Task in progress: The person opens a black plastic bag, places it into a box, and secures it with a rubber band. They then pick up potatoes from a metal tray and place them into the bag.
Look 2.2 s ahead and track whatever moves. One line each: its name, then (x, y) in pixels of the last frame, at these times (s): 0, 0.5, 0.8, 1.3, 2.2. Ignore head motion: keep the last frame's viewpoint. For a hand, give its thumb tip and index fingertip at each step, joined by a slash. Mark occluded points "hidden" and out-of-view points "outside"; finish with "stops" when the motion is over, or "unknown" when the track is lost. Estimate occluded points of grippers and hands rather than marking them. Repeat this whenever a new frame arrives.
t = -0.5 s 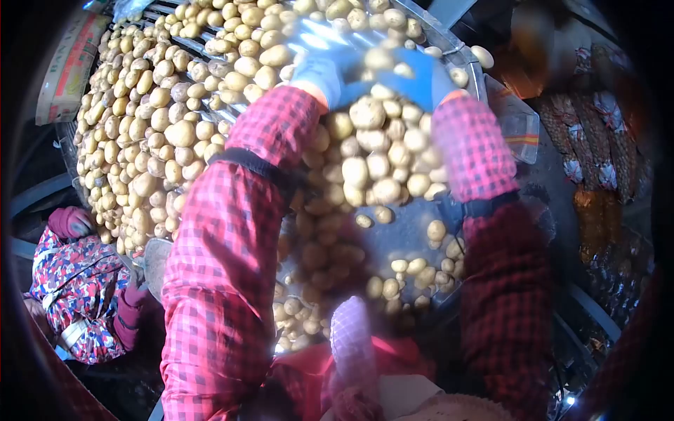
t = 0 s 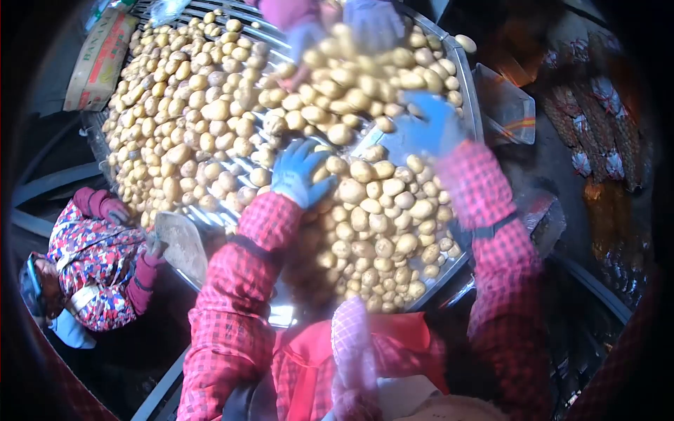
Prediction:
bunch of yellow potatoes: (379, 210) (362, 260) (353, 278) (332, 308) (359, 305)
left hand: (331, 179)/(328, 151) (317, 262)/(298, 233) (301, 282)/(285, 262) (308, 318)/(290, 303) (331, 312)/(323, 295)
right hand: (394, 120)/(399, 97) (397, 168)/(406, 147) (383, 208)/(395, 180) (306, 287)/(298, 264) (378, 255)/(367, 238)

